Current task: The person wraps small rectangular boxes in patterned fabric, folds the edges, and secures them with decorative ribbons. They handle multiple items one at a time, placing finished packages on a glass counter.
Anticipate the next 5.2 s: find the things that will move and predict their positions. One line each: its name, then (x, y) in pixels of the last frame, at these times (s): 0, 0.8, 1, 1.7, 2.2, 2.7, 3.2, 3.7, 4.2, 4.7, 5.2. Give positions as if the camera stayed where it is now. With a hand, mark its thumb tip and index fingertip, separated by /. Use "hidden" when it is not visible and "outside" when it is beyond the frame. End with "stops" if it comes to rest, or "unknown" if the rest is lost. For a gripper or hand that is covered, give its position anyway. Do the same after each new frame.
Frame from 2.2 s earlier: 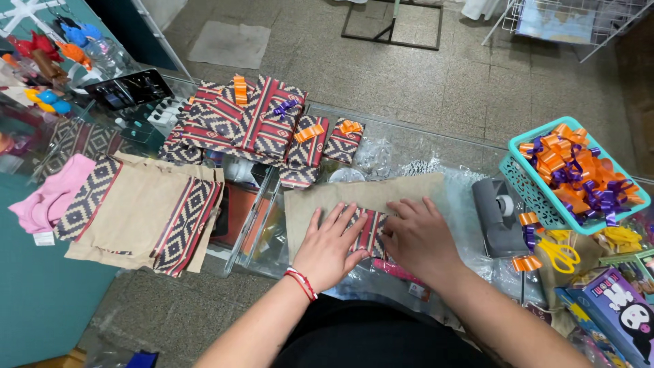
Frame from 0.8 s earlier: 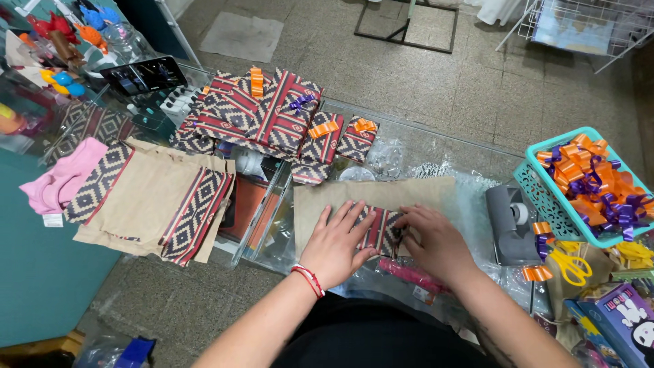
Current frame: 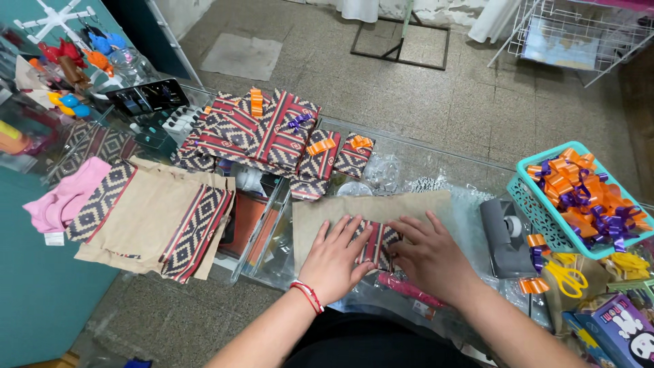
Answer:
left hand: (375, 265)/(373, 228) (375, 265)/(373, 227) (375, 265)/(372, 227) (375, 267)/(373, 229) (376, 267)/(375, 229) (375, 265)/(373, 228) (349, 246)/(347, 222) (342, 241)/(347, 223) (341, 235)/(339, 229) (357, 275)/(355, 264) (368, 281)/(375, 246)
right hand: (395, 259)/(395, 254) (390, 261)/(397, 258) (394, 259)/(396, 256) (397, 262)/(397, 261) (396, 263)/(394, 264) (418, 264)/(405, 260) (389, 257)/(394, 256) (372, 264)/(367, 242) (375, 262)/(367, 241) (393, 234)/(384, 231) (385, 255)/(382, 243)

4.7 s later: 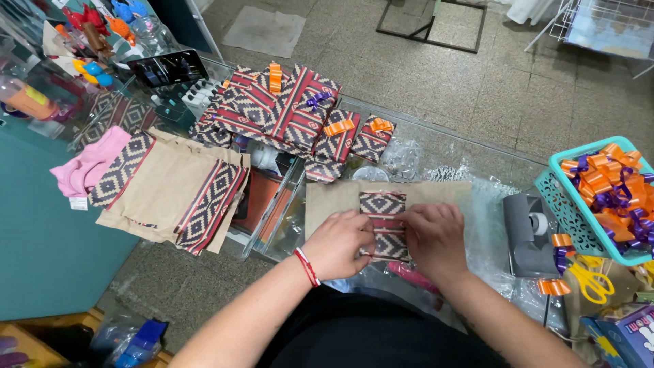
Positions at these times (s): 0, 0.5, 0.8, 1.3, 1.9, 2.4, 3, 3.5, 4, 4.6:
left hand: (368, 261)/(366, 249) (378, 268)/(388, 233) (387, 267)/(387, 225) (386, 266)/(386, 225) (386, 265)/(386, 226) (385, 266)/(385, 226) (385, 266)/(385, 227) (385, 266)/(381, 229) (383, 264)/(386, 225) (383, 262)/(387, 229)
right hand: (407, 222)/(398, 219) (398, 243)/(396, 231) (402, 249)/(405, 246) (401, 251)/(401, 249) (405, 251)/(392, 244) (404, 252)/(394, 245) (402, 246)/(394, 242) (382, 263)/(385, 241) (410, 258)/(412, 258) (443, 268)/(443, 258)

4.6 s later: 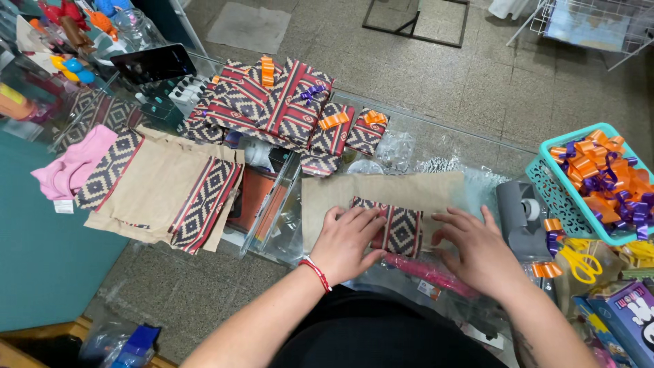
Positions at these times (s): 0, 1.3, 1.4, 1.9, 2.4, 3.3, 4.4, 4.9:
patterned wrapping paper with brown backing: (387, 227) (368, 236) (368, 236) (368, 233) (373, 219) (373, 208) stops
dark wallet with tan edge: hidden hidden hidden hidden hidden (387, 215) (433, 214) (637, 289)
left hand: (382, 253)/(385, 221) (355, 219)/(365, 206) (354, 220)/(367, 204) (354, 218)/(365, 200) (350, 213)/(360, 194) (376, 240)/(386, 197) (420, 226)/(421, 199) (499, 291)/(512, 265)
right hand: (440, 257)/(440, 247) (394, 243)/(370, 209) (392, 242)/(369, 208) (381, 221)/(380, 209) (386, 214)/(403, 228) (400, 254)/(395, 239) (416, 261)/(440, 216) (647, 339)/outside

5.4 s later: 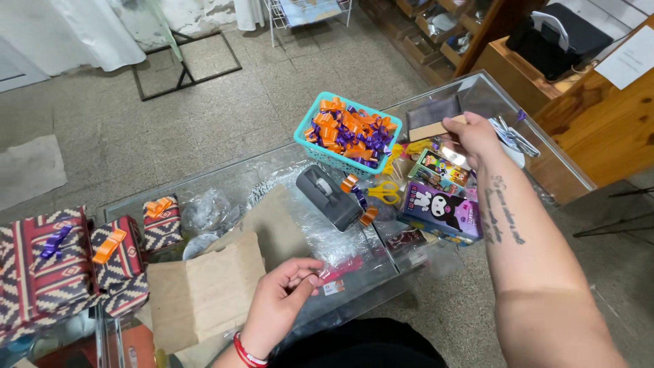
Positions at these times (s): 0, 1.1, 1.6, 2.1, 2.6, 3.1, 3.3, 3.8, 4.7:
patterned wrapping paper with brown backing: (206, 292) (207, 287) outside outside outside outside stops
dark wallet with tan edge: (433, 119) hidden hidden hidden hidden hidden hidden hidden (400, 149)
small box wrapped in patterned paper: (161, 224) (161, 224) (161, 224) (161, 224) (161, 224) (159, 221) (186, 237) (241, 285) (249, 283)
orange ribbon bow: (158, 206) (158, 206) (158, 206) (158, 206) (158, 206) (158, 206) (184, 224) (234, 273) (246, 254)
left hand: (315, 279)/(323, 269) (147, 317)/(142, 316) outside outside outside outside (149, 337)/(146, 319) (233, 313)/(212, 289) (236, 311)/(219, 287)
right hand: (444, 123)/(448, 121) (245, 286)/(243, 288) (195, 346)/(195, 351) (213, 323)/(204, 330) (208, 319)/(204, 322) (175, 261)/(147, 245) (200, 273)/(183, 262) (234, 282)/(221, 275) (243, 268)/(236, 261)

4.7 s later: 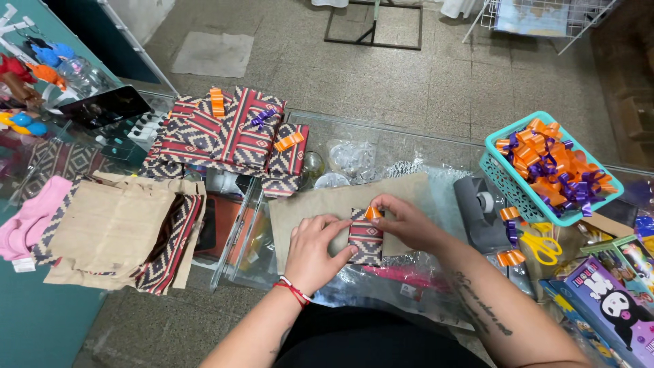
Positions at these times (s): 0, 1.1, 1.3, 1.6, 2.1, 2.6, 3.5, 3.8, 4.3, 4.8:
small box wrapped in patterned paper: (366, 237) (365, 237) (366, 237) (368, 236) (350, 237) (343, 235) (338, 233) stops
orange ribbon bow: (374, 213) (497, 205) (534, 223) (530, 238) stops
left hand: (351, 252)/(350, 224) (351, 248)/(347, 220) (351, 241)/(344, 214) (383, 268)/(371, 230) (318, 221)/(336, 219) (342, 260)/(342, 224) (335, 256)/(337, 224) stops
right hand: (373, 223)/(370, 213) (496, 209)/(503, 203) (530, 222)/(556, 211) (449, 227)/(449, 216) (363, 242)/(359, 213) (364, 248)/(353, 228) (362, 251)/(350, 226) (360, 243)/(352, 222) (363, 249)/(361, 234) (361, 249)/(360, 240)

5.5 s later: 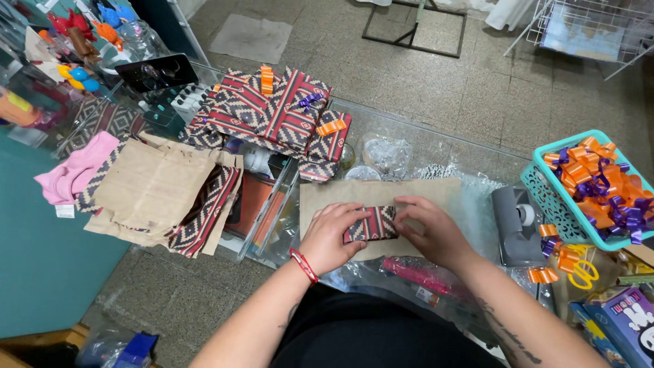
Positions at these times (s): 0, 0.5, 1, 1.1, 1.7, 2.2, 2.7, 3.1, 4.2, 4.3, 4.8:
small box wrapped in patterned paper: (370, 224) (369, 219) (367, 216) (366, 216) (367, 215) (363, 211) (360, 214) (359, 214) (367, 213) stops
left hand: (363, 247)/(368, 216) (369, 246)/(366, 212) (367, 248)/(373, 228) (368, 248)/(373, 229) (368, 247)/(373, 216) (367, 244)/(368, 222) (362, 242)/(365, 226) (362, 242)/(364, 226) (365, 248)/(365, 216) (366, 248)/(367, 215) (371, 253)/(372, 215)
right hand: (397, 228)/(398, 225) (392, 245)/(385, 233) (384, 226)/(380, 219) (381, 223)/(381, 218) (386, 224)/(380, 210) (381, 231)/(379, 216) (379, 233)/(382, 229) (379, 228)/(380, 228) (394, 240)/(391, 228) (394, 238)/(392, 229) (393, 233)/(389, 215)

